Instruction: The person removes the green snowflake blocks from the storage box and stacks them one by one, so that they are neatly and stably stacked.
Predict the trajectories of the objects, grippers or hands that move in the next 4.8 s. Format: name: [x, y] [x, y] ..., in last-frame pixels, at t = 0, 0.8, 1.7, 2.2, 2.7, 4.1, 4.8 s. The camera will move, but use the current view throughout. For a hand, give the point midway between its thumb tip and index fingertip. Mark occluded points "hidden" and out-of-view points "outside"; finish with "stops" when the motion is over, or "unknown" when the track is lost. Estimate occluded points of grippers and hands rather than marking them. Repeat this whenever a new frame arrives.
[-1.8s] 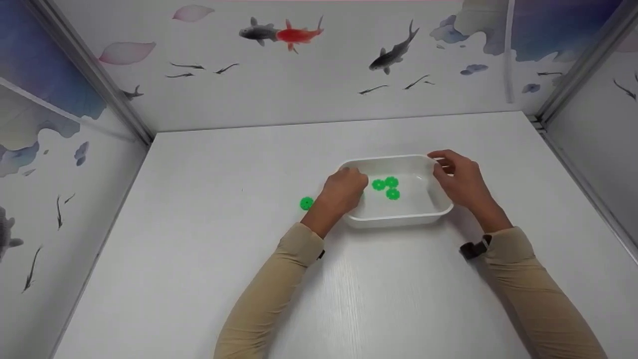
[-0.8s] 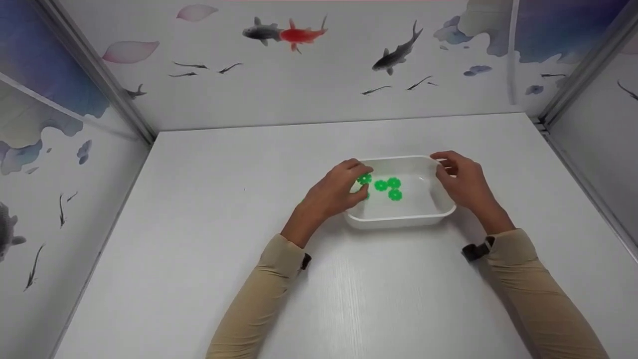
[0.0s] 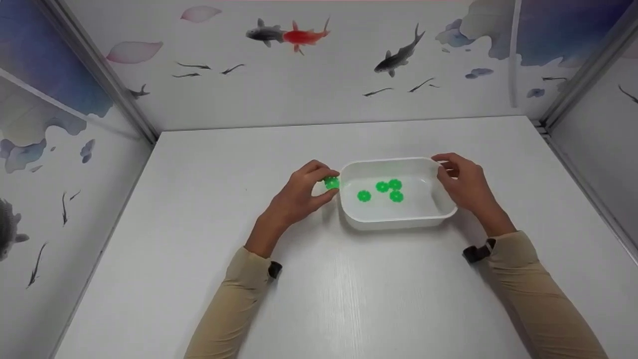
green snowflake block: [332, 183] [312, 192] [311, 202] stops
left hand: [342, 186] [322, 193] [319, 202] [319, 203] [318, 204] [325, 194] [352, 185]

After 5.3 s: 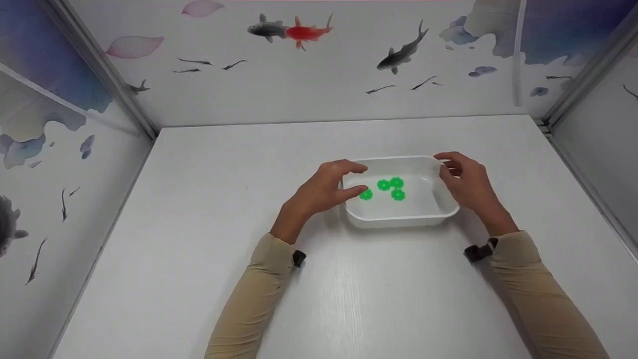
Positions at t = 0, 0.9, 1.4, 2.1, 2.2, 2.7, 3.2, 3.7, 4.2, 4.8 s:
green snowflake block: [366, 194] [366, 194] [368, 195] [368, 195] [368, 195] [370, 191] [372, 186] [368, 181] [344, 179] [317, 185]
left hand: [371, 183] [377, 191] [371, 195] [372, 195] [372, 196] [376, 194] [380, 186] [378, 183] [354, 181] [328, 188]

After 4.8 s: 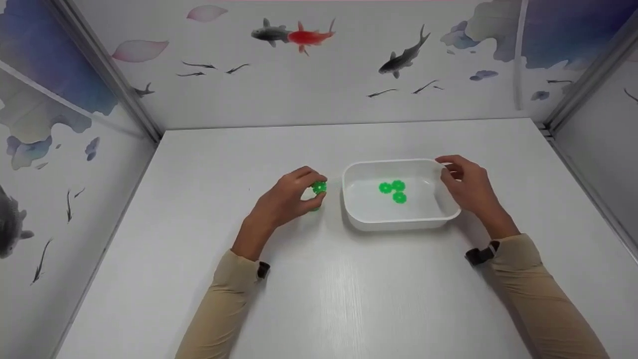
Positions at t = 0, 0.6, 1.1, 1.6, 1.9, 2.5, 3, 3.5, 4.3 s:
green snowflake block: [319, 187] [314, 199] stops
left hand: [330, 191] [324, 202] [322, 205] [324, 206] [324, 206] [324, 206] [327, 192] [346, 185] [377, 189]

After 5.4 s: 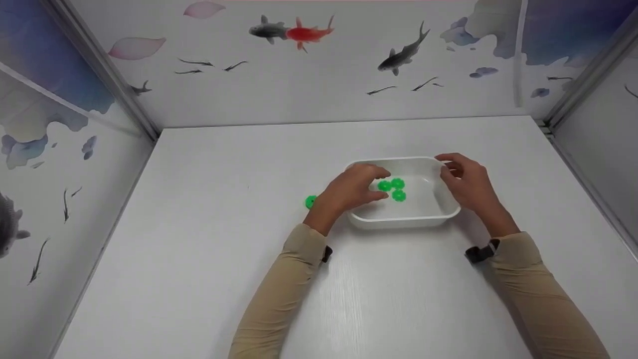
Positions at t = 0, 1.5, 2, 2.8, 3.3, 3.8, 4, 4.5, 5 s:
green snowflake block: [384, 185] [385, 189] [387, 187] [386, 185] [369, 187] [351, 188] [341, 187] [324, 188] [315, 196]
left hand: [392, 187] [392, 191] [394, 190] [394, 189] [378, 191] [359, 193] [349, 193] [332, 192] [325, 199]

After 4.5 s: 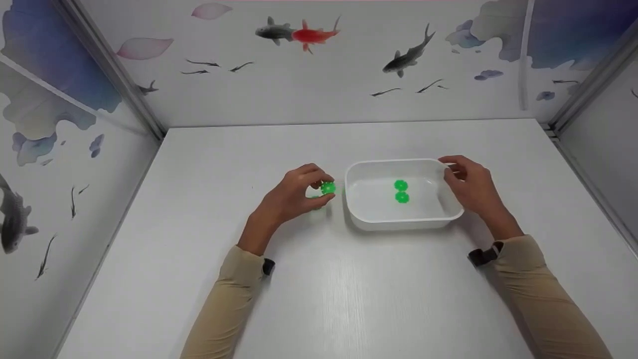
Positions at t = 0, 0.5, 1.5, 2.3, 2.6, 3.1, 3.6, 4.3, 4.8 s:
green snowflake block: [328, 188] [319, 197] [316, 200] stops
left hand: [336, 193] [328, 200] [324, 203] [324, 203] [324, 203] [328, 183] [362, 177] [399, 192] [409, 194]

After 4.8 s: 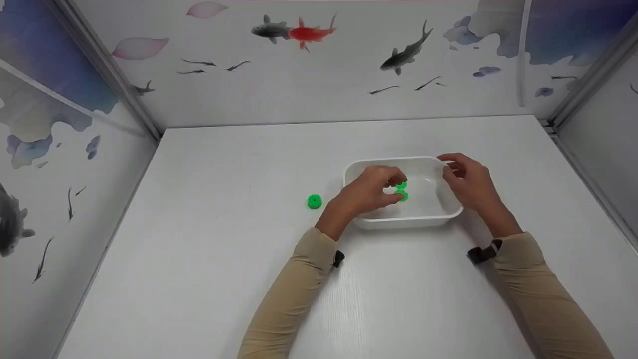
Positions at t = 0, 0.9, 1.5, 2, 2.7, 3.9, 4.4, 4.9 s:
green snowflake block: [402, 195] [401, 195] [401, 195] [400, 197] [398, 197] [396, 193] [384, 191] [361, 190]
left hand: [407, 192] [407, 194] [408, 194] [407, 196] [402, 204] [403, 197] [392, 194] [368, 195]

